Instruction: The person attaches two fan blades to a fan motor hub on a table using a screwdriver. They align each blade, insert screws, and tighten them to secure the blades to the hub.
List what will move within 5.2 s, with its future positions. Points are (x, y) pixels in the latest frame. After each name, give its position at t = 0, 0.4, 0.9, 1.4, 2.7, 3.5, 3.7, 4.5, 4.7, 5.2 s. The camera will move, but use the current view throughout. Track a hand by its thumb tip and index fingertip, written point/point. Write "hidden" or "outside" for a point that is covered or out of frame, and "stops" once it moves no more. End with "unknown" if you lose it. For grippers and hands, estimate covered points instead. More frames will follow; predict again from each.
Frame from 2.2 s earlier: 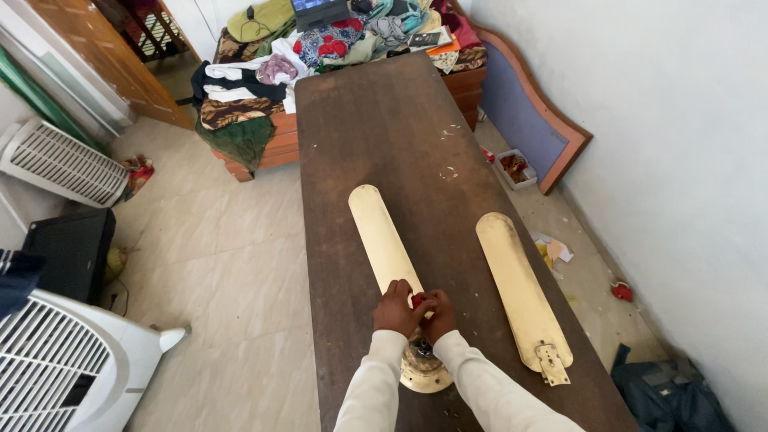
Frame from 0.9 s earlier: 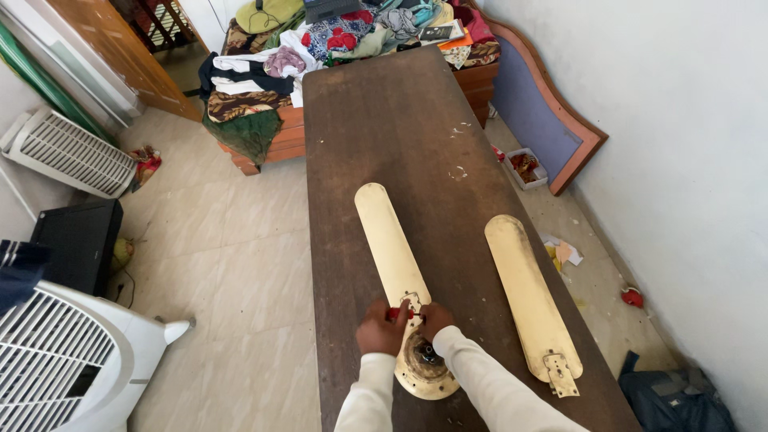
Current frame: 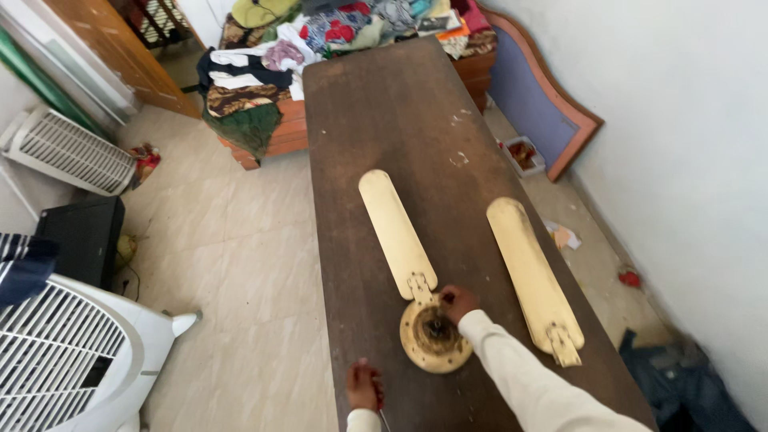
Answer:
red-handled screwdriver: (378, 396) (413, 408) outside outside (347, 350) (372, 285) (390, 274) (418, 267) stops
left hand: (362, 360)/(369, 361) (421, 412)/(418, 395) outside outside (347, 358)/(361, 338) (372, 282)/(389, 281) (388, 278)/(401, 274) (412, 280)/(419, 267) stops
right hand: (439, 298)/(440, 291) (463, 361)/(468, 357) (469, 422)/(471, 416) (467, 429)/(467, 422) (378, 349)/(378, 342) (395, 304)/(400, 301) (407, 293)/(413, 289) (424, 299)/(426, 302) stops

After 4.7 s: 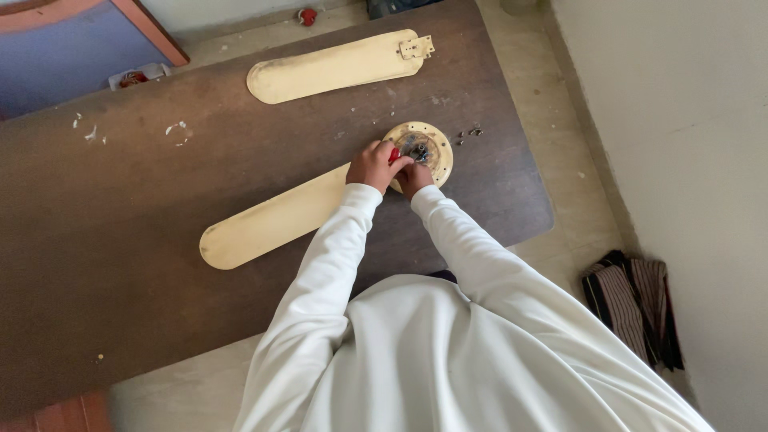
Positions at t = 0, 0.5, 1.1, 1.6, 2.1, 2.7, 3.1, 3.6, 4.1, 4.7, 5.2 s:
left hand: (412, 159)/(391, 152) (409, 156)/(390, 151) (408, 154)/(393, 147) (406, 163)/(408, 152) (408, 149)/(388, 155) (412, 158)/(398, 147) (390, 155)/(393, 151) (408, 153)/(384, 153) (394, 148)/(389, 143) (410, 152)/(387, 152) (398, 156)/(400, 130)
right hand: (396, 173)/(399, 169) (397, 171)/(398, 168) (397, 171)/(397, 167) (411, 158)/(411, 151) (415, 185)/(426, 143) stops

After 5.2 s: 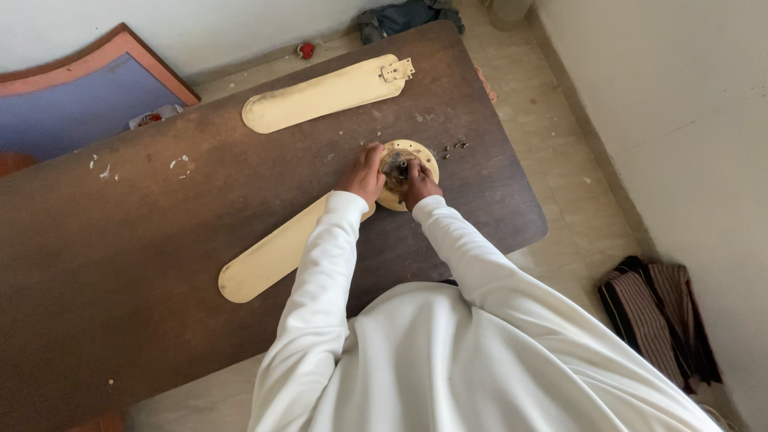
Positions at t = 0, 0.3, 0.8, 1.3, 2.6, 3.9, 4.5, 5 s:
left hand: (379, 172)/(379, 146) (385, 170)/(380, 154) (382, 165)/(381, 160) (374, 172)/(371, 151) (375, 171)/(371, 148) (382, 168)/(371, 153) (384, 173)/(378, 152) (384, 164)/(368, 159)

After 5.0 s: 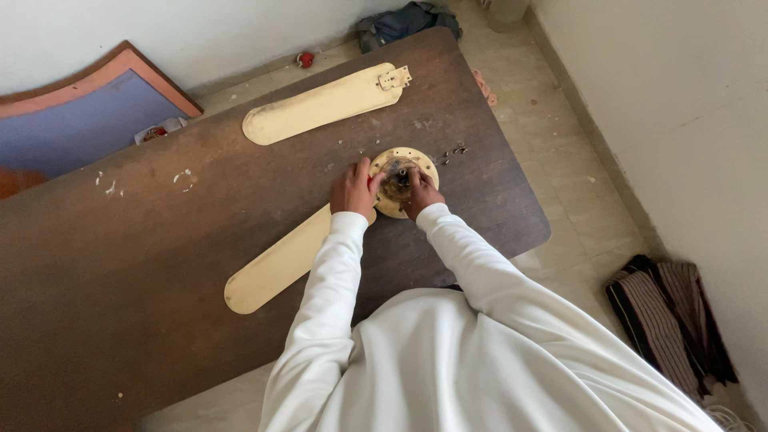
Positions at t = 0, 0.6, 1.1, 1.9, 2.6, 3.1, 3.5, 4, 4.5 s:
red-handled screwdriver: (371, 181) (371, 181) (375, 181) (375, 188) (375, 185) (374, 182) (366, 182) (342, 202) hidden
left hand: (383, 173)/(367, 168) (375, 178)/(370, 155) (386, 176)/(370, 177) (384, 193)/(379, 173) (380, 185)/(377, 160) (380, 180)/(369, 164) (385, 179)/(366, 178) (327, 185)/(326, 178) (446, 200)/(451, 191)
right hand: (403, 205)/(413, 165) (403, 206)/(415, 167) (382, 208)/(384, 191) (378, 203)/(378, 195) (380, 198)/(380, 193) (376, 199)/(381, 189) (378, 199)/(381, 193) (386, 204)/(389, 197) (463, 181)/(467, 176)

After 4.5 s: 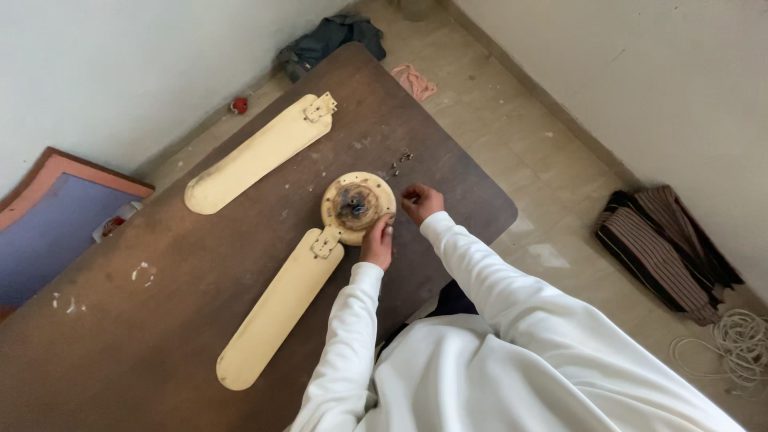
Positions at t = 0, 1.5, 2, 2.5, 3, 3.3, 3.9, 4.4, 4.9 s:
red-handled screwdriver: hidden (346, 306) (340, 299) (435, 233) (513, 176) (493, 158) (404, 118) (349, 109) (329, 115)
cream fan blade: (280, 308) (285, 318) (259, 299) (328, 207) (403, 145) (387, 146) (295, 125) (261, 146) (245, 137)
left hand: (388, 227)/(391, 215) (306, 298)/(316, 289) (301, 285)/(310, 280) (400, 208)/(394, 201) (485, 145)/(469, 144) (466, 135)/(441, 136) (368, 103)/(354, 111) (315, 114)/(307, 123) (312, 119)/(305, 132)
right hand: (402, 201)/(404, 194) (310, 272)/(297, 256) (311, 270)/(291, 236) (422, 197)/(414, 156) (501, 135)/(501, 111) (469, 118)/(467, 98) (350, 82)/(350, 78) (292, 99)/(288, 97) (298, 99)/(284, 104)

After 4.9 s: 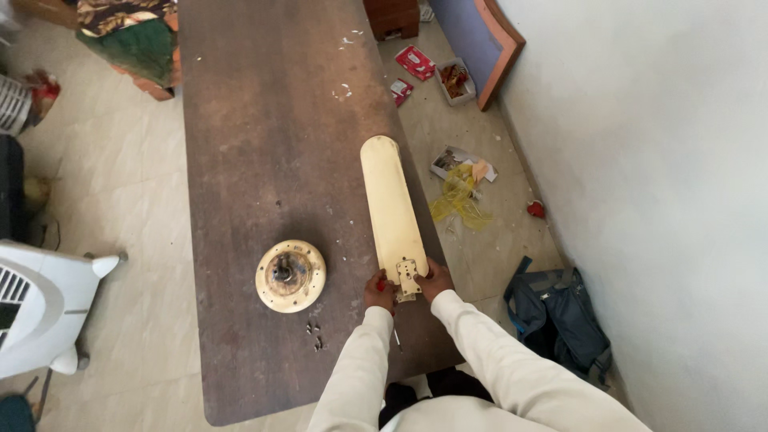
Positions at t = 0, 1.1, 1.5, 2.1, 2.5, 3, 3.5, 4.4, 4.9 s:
red-handled screwdriver: (389, 300) (363, 367) (360, 369) (392, 316) (393, 312) (390, 297) (394, 307) (371, 307) (354, 350)
cream fan blade: (392, 214) (382, 229) (382, 229) (395, 212) (398, 211) (394, 215) (388, 216) (367, 234) (384, 239)
cream fan blade: hidden hidden hidden hidden hidden hidden (425, 223) (406, 222) (360, 259)
left hand: (391, 281)/(385, 270) (357, 346)/(344, 326) (349, 340)/(345, 322) (396, 281)/(387, 270) (397, 276)/(384, 268) (404, 278)/(389, 272) (398, 282)/(382, 275) (383, 297)/(368, 290) (373, 343)/(360, 326)
right hand: (414, 277)/(419, 262) (373, 346)/(372, 348) (397, 337)/(396, 327) (429, 251)/(428, 250) (426, 248)/(418, 253) (417, 265)/(414, 258) (426, 253)/(431, 256) (425, 262)/(431, 268) (384, 308)/(392, 304)

